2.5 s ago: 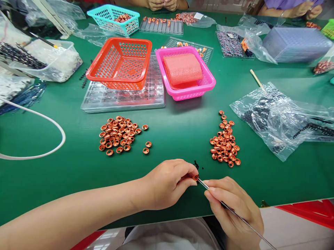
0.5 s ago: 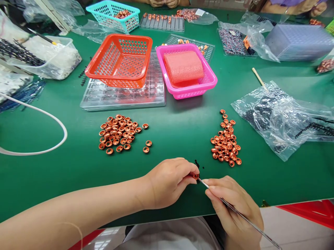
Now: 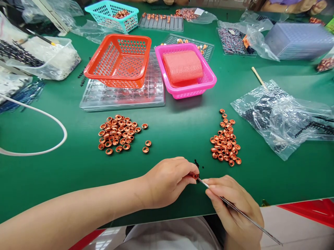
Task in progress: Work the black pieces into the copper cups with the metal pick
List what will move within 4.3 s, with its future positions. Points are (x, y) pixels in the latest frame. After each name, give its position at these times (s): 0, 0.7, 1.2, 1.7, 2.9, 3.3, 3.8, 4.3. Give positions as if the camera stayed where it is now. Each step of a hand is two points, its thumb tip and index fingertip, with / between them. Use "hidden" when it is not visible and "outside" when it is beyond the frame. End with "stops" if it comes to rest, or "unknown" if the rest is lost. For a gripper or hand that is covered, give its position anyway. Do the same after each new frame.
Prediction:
metal tweezers (pick): (240, 211) (239, 209) (240, 210) (239, 211) (237, 213) (233, 215) (233, 214) (236, 214)

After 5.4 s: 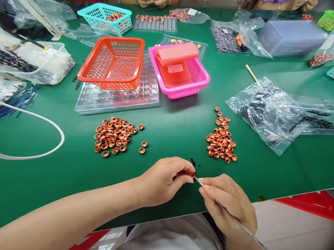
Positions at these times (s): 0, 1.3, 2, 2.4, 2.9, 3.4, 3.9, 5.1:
metal tweezers (pick): (229, 214) hidden (217, 220) (215, 221) (215, 224) (240, 227) (217, 228) (205, 216)
small copper cup: (192, 175) (193, 175) (192, 189) (193, 191) (193, 190) (195, 182) (195, 184) (185, 176)
left hand: (154, 176)/(157, 177) (155, 177)/(157, 178) (154, 193)/(158, 198) (154, 192)/(158, 201) (151, 191)/(156, 199) (157, 187)/(158, 186) (155, 188)/(157, 189) (146, 182)/(150, 185)

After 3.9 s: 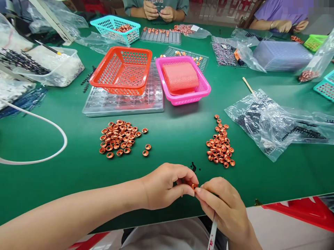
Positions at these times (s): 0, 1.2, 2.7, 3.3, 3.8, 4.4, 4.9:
metal tweezers (pick): (214, 229) (203, 219) (230, 231) (274, 199) (258, 189) (257, 190) (260, 194)
small copper cup: (194, 187) (185, 180) hidden hidden hidden hidden hidden
small copper cup: hidden hidden hidden hidden hidden (193, 140) (176, 164)
bunch of copper cups: (219, 149) (219, 149) (226, 153) (204, 148) (200, 144) stops
left hand: (156, 190)/(159, 191) (148, 184)/(151, 188) (186, 164)/(191, 159) (154, 150)/(162, 138) (153, 150)/(155, 146) (152, 142)/(152, 143) (137, 163)/(137, 166)
right hand: (166, 195)/(159, 192) (163, 194)/(157, 192) (176, 190)/(174, 189) (215, 189)/(204, 183) (206, 183)/(196, 176) (204, 185)/(195, 177) (208, 187)/(197, 176)

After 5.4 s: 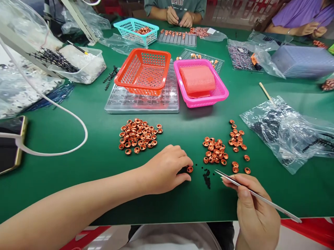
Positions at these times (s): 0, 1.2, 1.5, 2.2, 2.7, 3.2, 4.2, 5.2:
metal tweezers (pick): (258, 197) (252, 195) (251, 194) (245, 193) (243, 192) (244, 193) (241, 210) (238, 214)
small copper cup: (190, 169) (188, 167) (189, 167) (194, 172) (194, 172) (195, 172) (198, 179) (197, 181)
left hand: (152, 177)/(153, 169) (152, 172)/(152, 168) (152, 170)/(154, 169) (156, 174)/(160, 175) (157, 174)/(161, 174) (157, 174)/(161, 174) (161, 182)/(166, 182) (162, 181)/(166, 182)
right hand: (204, 189)/(200, 178) (201, 189)/(198, 180) (200, 188)/(197, 177) (189, 187)/(187, 180) (189, 187)/(186, 179) (189, 187)/(186, 179) (186, 200)/(184, 194) (182, 202)/(181, 193)

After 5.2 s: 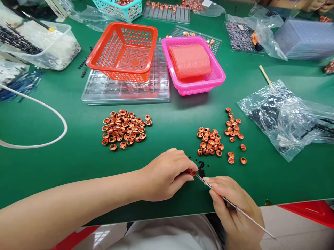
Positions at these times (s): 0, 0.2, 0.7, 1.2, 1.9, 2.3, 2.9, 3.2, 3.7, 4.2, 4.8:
metal tweezers (pick): (235, 206) (234, 209) (234, 211) (234, 205) (246, 205) (251, 200) (248, 201) (250, 200) (250, 202) (251, 203) (249, 193)
small copper cup: (192, 172) (192, 172) (192, 173) (191, 172) (195, 175) (196, 177) (168, 170) hidden hidden hidden hidden
left hand: (155, 175)/(159, 175) (155, 174)/(160, 174) (154, 173)/(158, 175) (153, 173)/(158, 176) (157, 176)/(160, 178) (159, 179)/(162, 181) (126, 154)/(133, 150) (160, 157)/(162, 153) (163, 154)/(162, 154) (161, 149)/(164, 153) (147, 175)/(154, 177)
right hand: (176, 194)/(175, 187) (175, 195)/(174, 189) (176, 195)/(175, 190) (176, 194)/(173, 188) (182, 192)/(183, 188) (192, 190)/(193, 185) (187, 192)/(187, 185) (188, 191)/(187, 185) (188, 192)/(187, 186) (187, 192)/(188, 186) (189, 183)/(189, 178)

